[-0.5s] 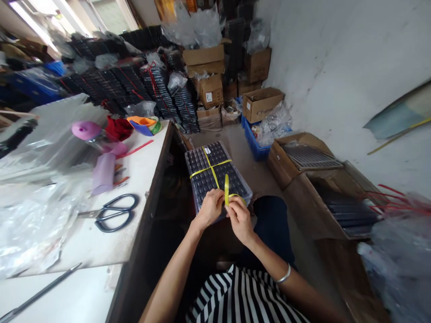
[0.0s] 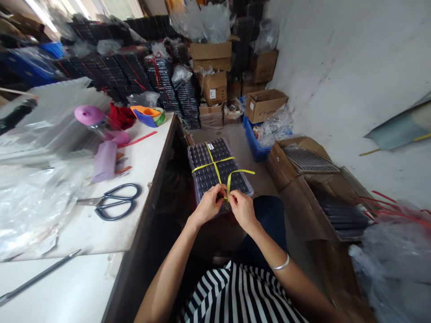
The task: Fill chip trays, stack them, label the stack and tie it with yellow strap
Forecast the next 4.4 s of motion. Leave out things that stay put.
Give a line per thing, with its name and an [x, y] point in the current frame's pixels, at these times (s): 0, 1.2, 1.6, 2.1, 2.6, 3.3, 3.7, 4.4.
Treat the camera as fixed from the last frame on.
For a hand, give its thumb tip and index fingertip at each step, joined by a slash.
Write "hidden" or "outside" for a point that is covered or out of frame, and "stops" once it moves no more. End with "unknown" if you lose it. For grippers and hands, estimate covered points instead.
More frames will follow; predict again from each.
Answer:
left hand: [222, 199]/[228, 192] [230, 198]/[227, 198] [221, 194]/[221, 199] [229, 197]/[226, 202] [222, 195]/[217, 201] [229, 202]/[230, 204] [226, 198]/[229, 202] [222, 207]/[220, 207]
right hand: [230, 196]/[228, 200] [228, 199]/[225, 201] [233, 201]/[236, 202] [236, 202]/[235, 204] [235, 202]/[234, 205] unknown

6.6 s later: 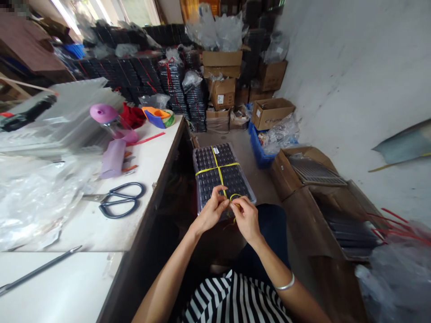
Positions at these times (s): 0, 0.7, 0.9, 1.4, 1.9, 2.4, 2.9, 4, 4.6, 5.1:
yellow strap: [223, 184] [224, 187] [223, 187] [225, 191] [224, 190] [225, 193] stops
dark-handled scissors: [114, 199] [114, 199] [114, 199] [114, 199] [114, 199] [114, 199] [114, 199] [114, 199] [114, 199] [107, 206]
left hand: [229, 202]/[227, 191] [228, 207]/[232, 210] [228, 210]/[231, 212] [226, 211]/[226, 217] [225, 214]/[228, 224] [224, 212]/[228, 211] [228, 215]/[228, 212] [230, 218]/[227, 226] [217, 218]/[221, 222] unknown
right hand: [234, 203]/[230, 206] [238, 208]/[231, 207] [235, 207]/[231, 211] [231, 207]/[225, 211] [230, 199]/[224, 202] [232, 196]/[230, 199] [229, 196]/[232, 196] [233, 189]/[233, 195] [234, 190]/[229, 184] [108, 214]/[103, 208]

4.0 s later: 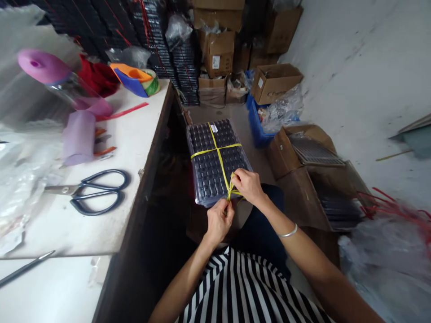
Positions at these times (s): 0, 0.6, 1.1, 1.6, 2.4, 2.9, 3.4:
dark-handled scissors: [89, 191] [89, 191] [78, 201] [258, 250] [282, 233] [138, 233] [59, 220]
left hand: [232, 206]/[229, 215] [219, 207]/[222, 210] unknown
right hand: [235, 175]/[235, 181] [239, 178]/[233, 170] [76, 216]/[68, 208] [255, 284]/[252, 246] [280, 248]/[283, 239] [148, 249]/[125, 228] [257, 220]/[246, 214]

